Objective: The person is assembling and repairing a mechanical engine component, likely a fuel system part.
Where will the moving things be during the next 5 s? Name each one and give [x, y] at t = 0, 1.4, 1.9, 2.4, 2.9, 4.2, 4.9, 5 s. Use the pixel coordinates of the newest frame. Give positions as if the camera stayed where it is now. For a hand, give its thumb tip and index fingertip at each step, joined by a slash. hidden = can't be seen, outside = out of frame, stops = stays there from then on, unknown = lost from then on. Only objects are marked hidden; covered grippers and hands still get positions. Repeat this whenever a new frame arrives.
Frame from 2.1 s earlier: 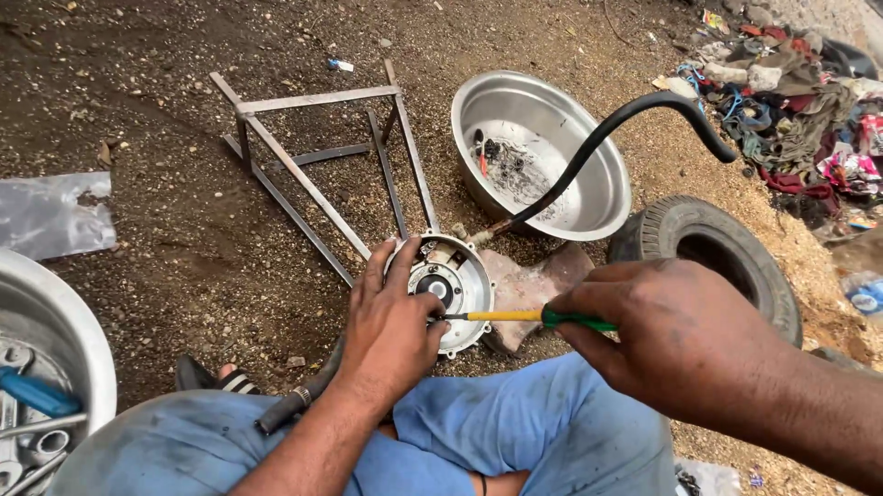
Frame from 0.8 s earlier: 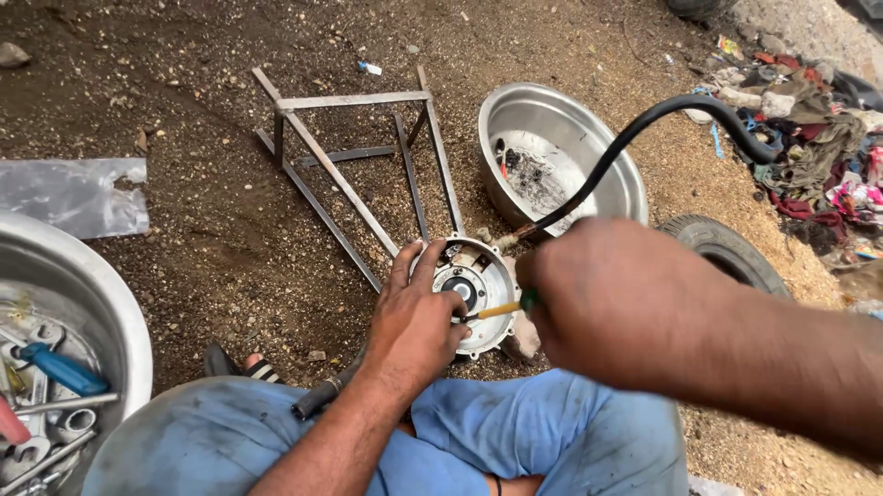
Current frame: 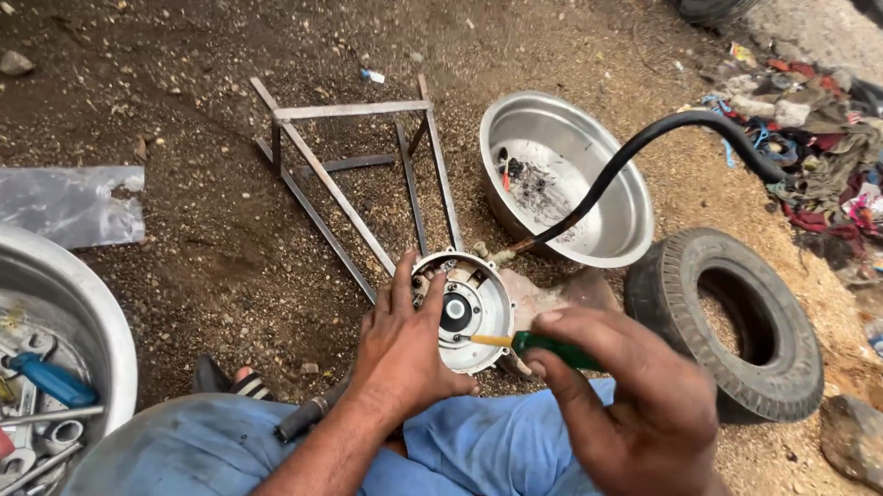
round metal engine housing with hoses: [459, 311] [454, 308] [453, 308] [452, 307] [466, 308] [502, 312] stops
yellow screwdriver with green handle: [524, 344] [534, 317] [537, 330] [536, 325] [578, 368] [599, 382] [591, 375] [593, 387]
left hand: [469, 398]/[427, 265] [459, 340]/[431, 264] [460, 346]/[431, 264] [460, 346]/[432, 261] [455, 285]/[403, 249] [487, 312]/[464, 254] stops
right hand: [539, 361]/[550, 323] [536, 321]/[587, 271] [545, 337]/[606, 290] [545, 321]/[607, 287] [655, 424]/[615, 371] [631, 408]/[636, 406] [650, 412]/[633, 383] [634, 398]/[631, 396]

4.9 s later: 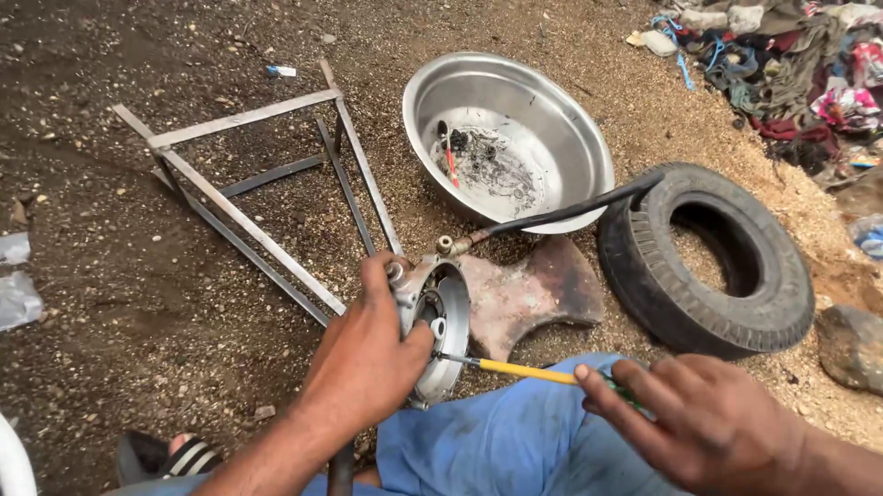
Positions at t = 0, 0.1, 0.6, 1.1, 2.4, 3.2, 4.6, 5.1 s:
round metal engine housing with hoses: [433, 328] [438, 330] [433, 324] [435, 323] [429, 318] stops
yellow screwdriver with green handle: [549, 376] [559, 383] [542, 378] [554, 381] [538, 367] [548, 372] [533, 368] [532, 373]
left hand: [421, 328]/[380, 262] [421, 330]/[382, 259] [415, 332]/[388, 260] [410, 323]/[376, 258] [412, 319]/[375, 247] [405, 318]/[373, 249] [392, 311]/[360, 248] [400, 312]/[367, 239]
right hand: [616, 411]/[595, 379] [602, 392]/[602, 386] [595, 414]/[588, 374] [595, 432]/[579, 392] [593, 414]/[583, 372] [593, 419]/[575, 367] [589, 401]/[576, 382] [578, 397]/[570, 372]

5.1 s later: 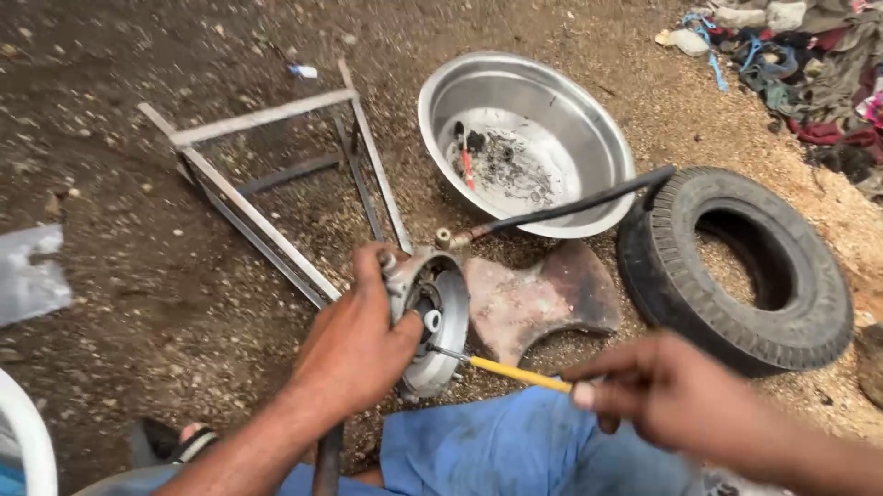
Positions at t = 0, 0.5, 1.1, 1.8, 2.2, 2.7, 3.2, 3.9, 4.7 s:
yellow screwdriver with green handle: [535, 379] [545, 368] [533, 371] [556, 368] [541, 379] [537, 383] [525, 377] [539, 383] [528, 392]
left hand: [404, 317]/[373, 247] [407, 314]/[372, 249] [402, 317]/[366, 252] [408, 309]/[373, 248] [409, 312]/[378, 253] [403, 318]/[373, 255] [394, 319]/[363, 260] [391, 324]/[359, 261] [388, 317]/[355, 259]
right hand: [581, 404]/[574, 379] [592, 387]/[593, 393] [611, 420]/[577, 380] [583, 383]/[590, 388] [603, 405]/[585, 385] [592, 422]/[566, 382] [604, 437]/[556, 389] [583, 437]/[546, 384] [570, 419]/[541, 373]

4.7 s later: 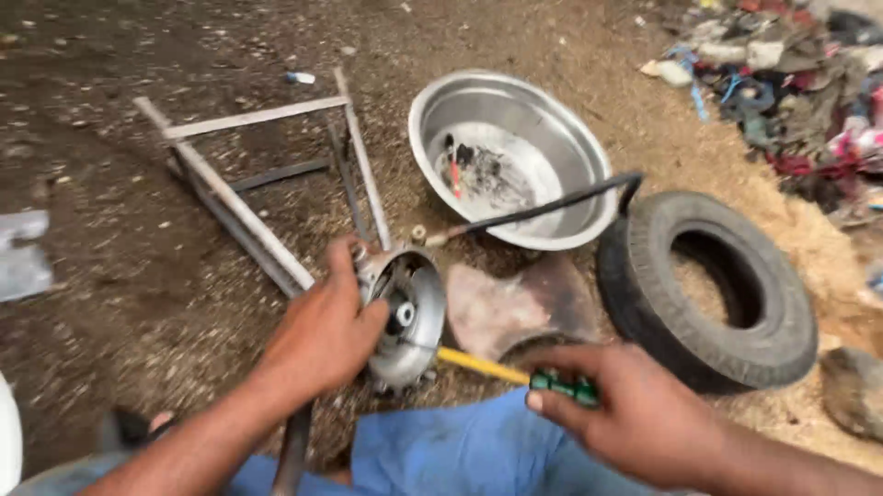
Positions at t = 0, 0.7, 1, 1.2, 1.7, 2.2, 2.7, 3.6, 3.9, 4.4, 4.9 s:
round metal engine housing with hoses: [404, 316] [388, 295] [384, 268] [384, 265] [396, 302] [399, 304] [404, 299] [409, 303] [408, 304] stops
yellow screwdriver with green handle: [510, 375] [493, 355] [469, 304] [494, 303] [519, 301] [510, 304] [509, 290] [518, 306] [515, 294] stops
left hand: [374, 295]/[343, 235] [364, 279]/[345, 231] [367, 251]/[336, 202] [372, 247]/[329, 189] [381, 286]/[342, 243] [387, 285]/[336, 240] [389, 288]/[346, 241] [398, 291]/[362, 249] [399, 292]/[357, 250] [401, 298]/[360, 253] [406, 296]/[358, 247]
right hand: [550, 402]/[524, 357] [557, 377]/[517, 354] [491, 316]/[482, 299] [510, 324]/[498, 298] [548, 332]/[547, 301] [540, 332]/[535, 301] [548, 310]/[543, 292] [555, 310]/[575, 317] [561, 325]/[557, 293] [549, 343]/[547, 300] [548, 332]/[559, 301]

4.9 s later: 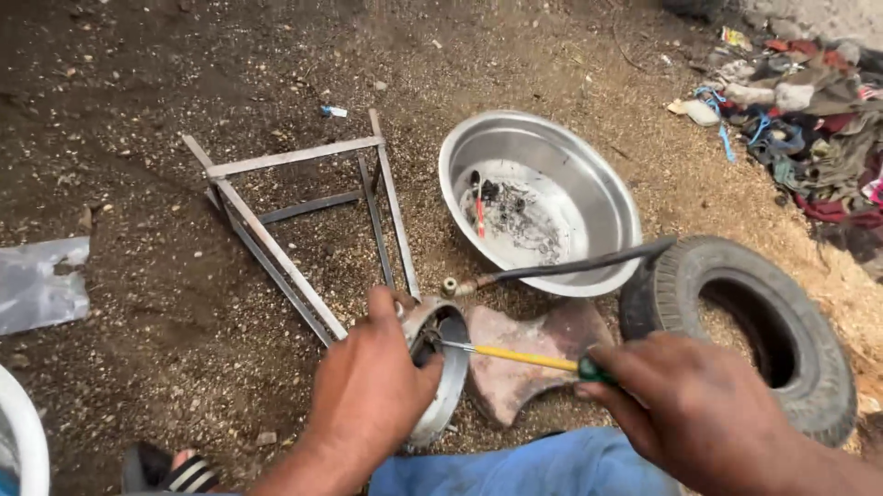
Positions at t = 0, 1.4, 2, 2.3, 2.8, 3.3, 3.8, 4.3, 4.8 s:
round metal engine housing with hoses: [437, 368] [445, 361] [446, 360] [445, 360] [446, 357] [448, 359] stops
yellow screwdriver with green handle: [549, 362] [561, 377] [552, 376] [552, 360] [561, 371] [564, 371] [562, 351] [564, 376] [572, 370]
left hand: [439, 353]/[393, 299] [451, 366]/[402, 304] [449, 379]/[413, 299] [446, 375]/[411, 302] [447, 378]/[403, 290] [452, 377]/[411, 291] stops
right hand: [589, 402]/[600, 367] [597, 398]/[620, 400] [596, 391]/[612, 393] [603, 398]/[607, 360] [596, 384]/[604, 379] [599, 402]/[603, 383] [605, 388]/[614, 366] [615, 391]/[614, 364] [608, 385]/[617, 396]

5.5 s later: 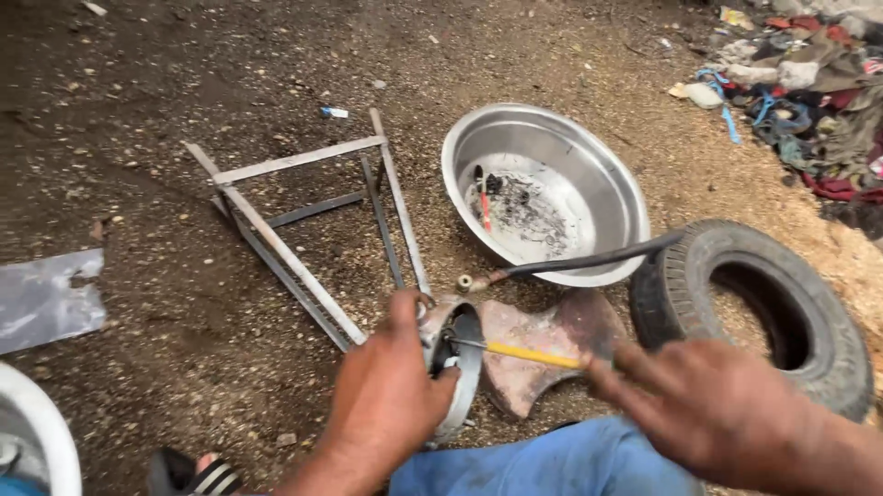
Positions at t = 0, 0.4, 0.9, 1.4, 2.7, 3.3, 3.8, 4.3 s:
round metal engine housing with hoses: [451, 364] [445, 365] [450, 368] [445, 368] [429, 376] [430, 373] stops
yellow screwdriver with green handle: [549, 358] [544, 354] [564, 358] [557, 359] [529, 360] [514, 353] [519, 344] [498, 340]
left hand: [453, 371]/[407, 299] [442, 366]/[401, 293] [448, 373]/[408, 305] [437, 307]/[398, 294] [438, 328]/[421, 302] [436, 318]/[419, 298] [426, 323]/[406, 301] [417, 320]/[403, 317]
right hand: [623, 397]/[591, 359] [603, 386]/[591, 345] [594, 379]/[600, 369] [625, 397]/[576, 350] [568, 389]/[543, 360] [551, 377]/[532, 348] [568, 374]/[537, 347] [584, 380]/[521, 323]

